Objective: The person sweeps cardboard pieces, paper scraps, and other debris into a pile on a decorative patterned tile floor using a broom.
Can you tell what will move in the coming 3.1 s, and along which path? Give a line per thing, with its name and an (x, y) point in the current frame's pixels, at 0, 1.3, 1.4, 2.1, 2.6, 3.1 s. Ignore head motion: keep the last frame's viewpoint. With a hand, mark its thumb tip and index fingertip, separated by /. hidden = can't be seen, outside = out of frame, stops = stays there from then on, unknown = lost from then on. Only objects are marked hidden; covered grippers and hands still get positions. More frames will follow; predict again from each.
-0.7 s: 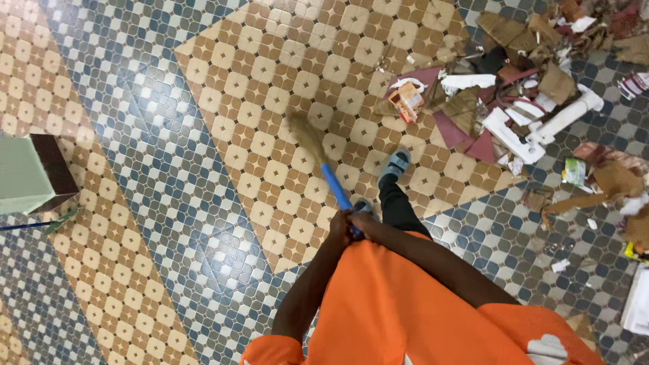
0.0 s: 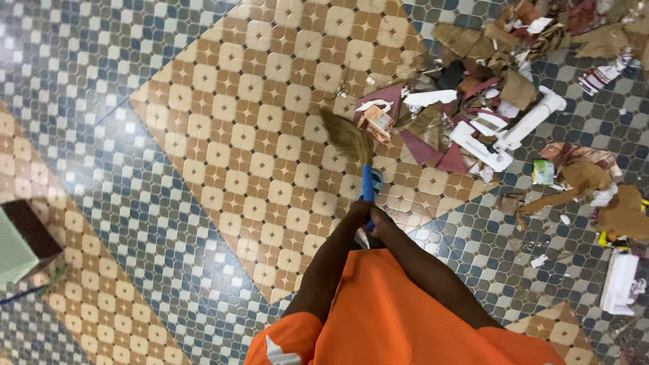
grass broom with blue handle: (366, 167) (416, 129) (403, 118) (312, 120) (394, 120) (297, 96)
left hand: (378, 203)/(376, 206) (387, 186)/(387, 176) (380, 180)/(381, 174) (325, 154)/(325, 158) (362, 162)/(358, 158) (310, 149)/(307, 141)
right hand: (366, 201)/(360, 207) (381, 189)/(373, 186) (371, 185)/(364, 182) (314, 160)/(309, 165) (354, 163)/(342, 165) (299, 153)/(295, 157)

